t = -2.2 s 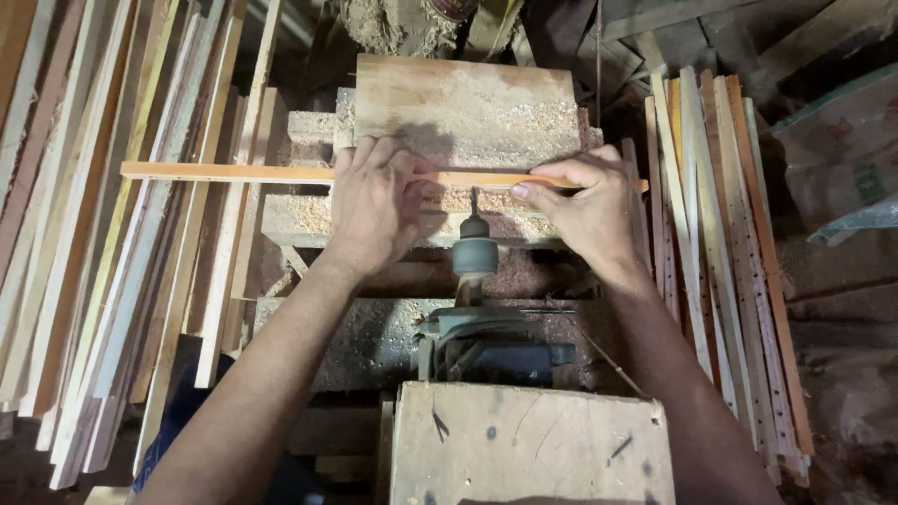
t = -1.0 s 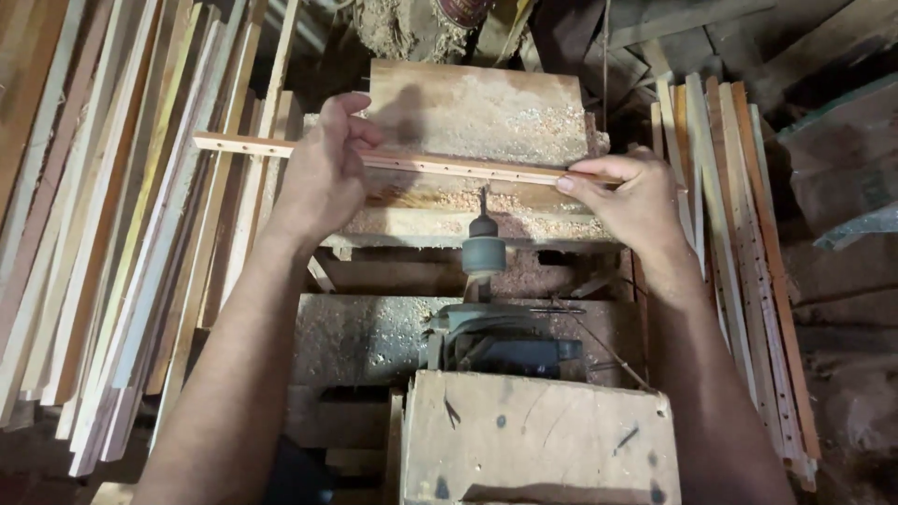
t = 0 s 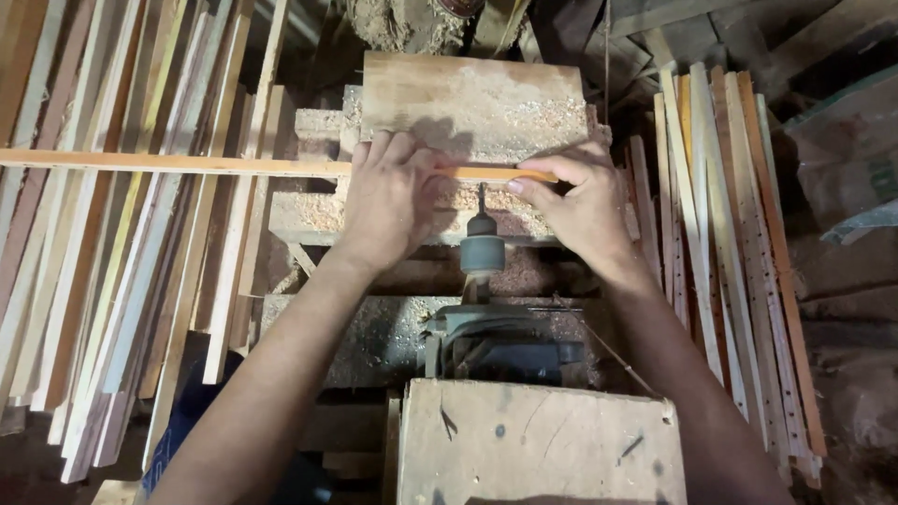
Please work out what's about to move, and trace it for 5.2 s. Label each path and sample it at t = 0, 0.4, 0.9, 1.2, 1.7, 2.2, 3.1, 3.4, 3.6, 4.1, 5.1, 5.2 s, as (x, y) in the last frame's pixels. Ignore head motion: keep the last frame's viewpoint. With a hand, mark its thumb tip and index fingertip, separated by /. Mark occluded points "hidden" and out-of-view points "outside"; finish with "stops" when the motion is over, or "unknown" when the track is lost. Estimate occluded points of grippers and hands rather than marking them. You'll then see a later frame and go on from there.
orange wooden strip with drilled holes: (281, 167) (277, 169) (274, 172) (270, 173) (264, 170) (265, 172) (266, 173) (250, 165) (245, 170) (248, 175) (226, 176) (224, 179)
left hand: (445, 190)/(446, 175) (445, 186)/(444, 170) (443, 183)/(442, 173) (444, 182)/(443, 173) (444, 180)/(445, 173) (441, 178)/(442, 172) (435, 192)/(440, 180) (438, 220)/(445, 171) (445, 192)/(447, 175) stops
right hand: (514, 186)/(525, 169) (524, 185)/(533, 161) (523, 184)/(529, 166) (525, 184)/(531, 166) (524, 182)/(526, 159) (522, 180)/(529, 166) (527, 191)/(529, 174) (520, 186)/(519, 167) (513, 188)/(512, 172) (513, 190)/(512, 174) stops

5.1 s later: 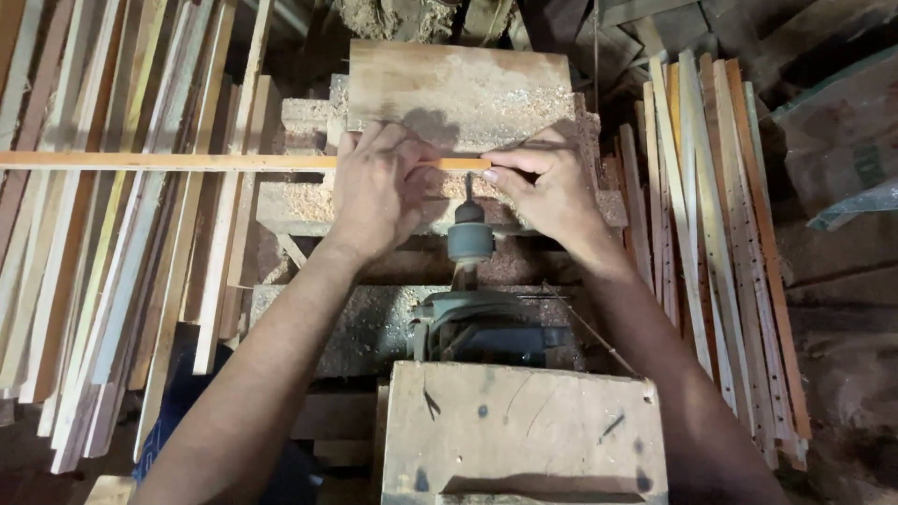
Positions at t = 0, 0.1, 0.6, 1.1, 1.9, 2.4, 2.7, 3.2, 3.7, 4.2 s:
orange wooden strip with drilled holes: (212, 163) (210, 166) (215, 164) (325, 152) (626, 182) (650, 219) (662, 204) stops
pale tan and white wooden strip: (188, 217) (188, 217) (188, 217) (188, 217) (188, 217) (188, 217) (188, 217) (188, 217) (198, 268) (199, 259)
left hand: (425, 181)/(430, 166) (429, 184)/(431, 170) (429, 183)/(433, 173) (356, 165)/(362, 152) (620, 238)/(609, 224) (679, 295)/(666, 268) (622, 197)/(621, 153) (227, 294)/(196, 289) (216, 309)/(204, 307) (230, 320)/(205, 309)
right hand: (495, 179)/(493, 164) (495, 179)/(495, 165) (497, 180)/(496, 165) (570, 180)/(575, 150) (685, 320)/(686, 307) (657, 308)/(659, 291) (678, 258)/(684, 228) (336, 273)/(308, 220) (208, 311)/(184, 272) (227, 249)/(189, 203)

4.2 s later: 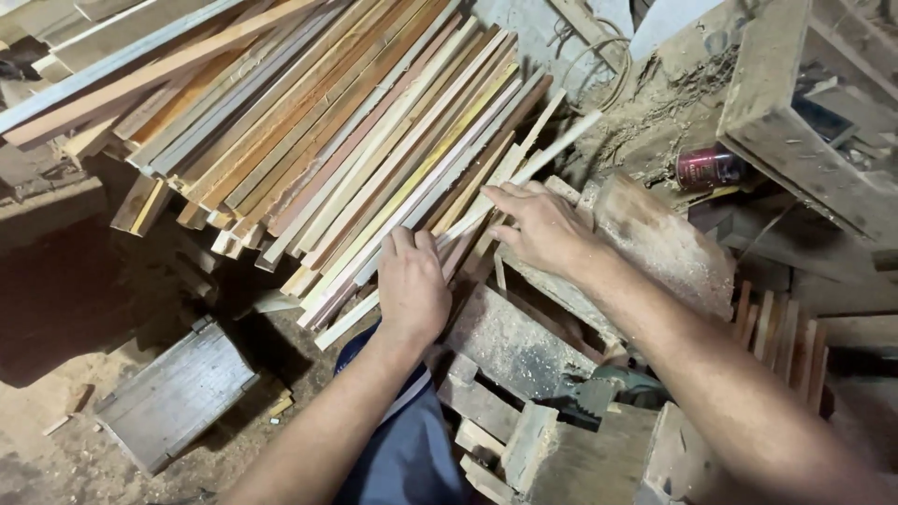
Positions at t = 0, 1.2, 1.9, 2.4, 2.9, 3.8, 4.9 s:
pale tan and white wooden strip: (460, 227) (653, 261) (741, 334) (771, 354) (785, 367) (784, 372) (777, 365)
left hand: (428, 276)/(425, 258) (493, 236)/(496, 218) (619, 261)/(631, 255) (632, 278)/(646, 274) (650, 295)/(658, 286) (651, 295)/(658, 290) (636, 290)/(646, 286)
right hand: (493, 234)/(484, 191) (658, 269)/(657, 250) (709, 332)/(728, 318) (670, 304)/(692, 294) (686, 321)/(708, 311) (685, 322)/(705, 315) (674, 310)/(691, 308)

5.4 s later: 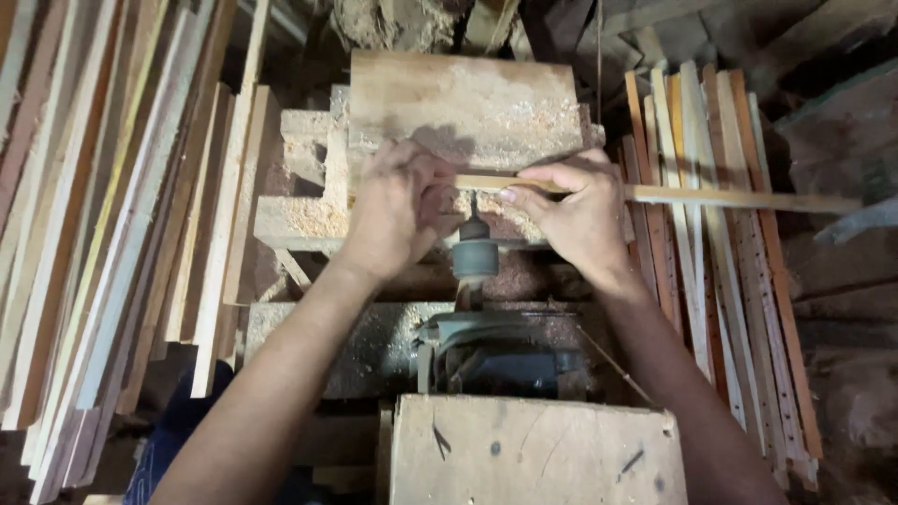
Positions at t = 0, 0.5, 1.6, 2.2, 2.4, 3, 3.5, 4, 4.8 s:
pale tan and white wooden strip: (643, 194) (615, 183) (577, 178) (548, 178) (536, 179) (515, 178) stops
left hand: (446, 204)/(449, 188) (419, 191)/(427, 183) (408, 185)/(413, 169) (397, 183)/(403, 171) (428, 186)/(431, 173) (435, 185)/(438, 173) (427, 180)/(433, 173) (417, 181)/(433, 170) (439, 189)/(432, 160)
right hand: (504, 195)/(521, 175) (527, 187)/(546, 165) (540, 192)/(555, 164) (551, 189)/(568, 168) (541, 189)/(553, 173) (524, 185)/(541, 164) (538, 177)/(542, 167) (542, 185)/(544, 168) (543, 185)/(545, 174)

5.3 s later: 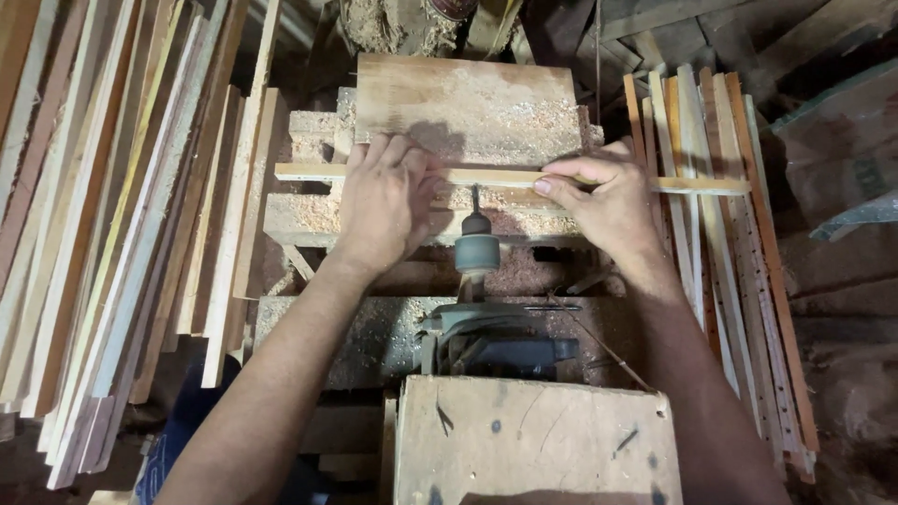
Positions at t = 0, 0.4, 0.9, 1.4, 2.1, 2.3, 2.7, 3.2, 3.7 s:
pale tan and white wooden strip: (512, 178) (510, 182) (488, 174) (471, 172) (466, 175) (466, 177) (470, 175) (485, 182) (487, 185)
left hand: (439, 185)/(432, 176) (433, 187)/(428, 182) (413, 191)/(410, 174) (403, 176)/(399, 168) (399, 183)/(394, 171) (401, 184)/(397, 176) (408, 186)/(403, 175) (423, 190)/(420, 177) (411, 223)/(415, 177)
right hand: (541, 188)/(547, 173) (540, 192)/(546, 181) (540, 186)/(553, 167) (519, 188)/(534, 171) (518, 186)/(530, 173) (516, 188)/(529, 174) (518, 186)/(534, 167) (538, 194)/(551, 172) (545, 195)/(554, 178)

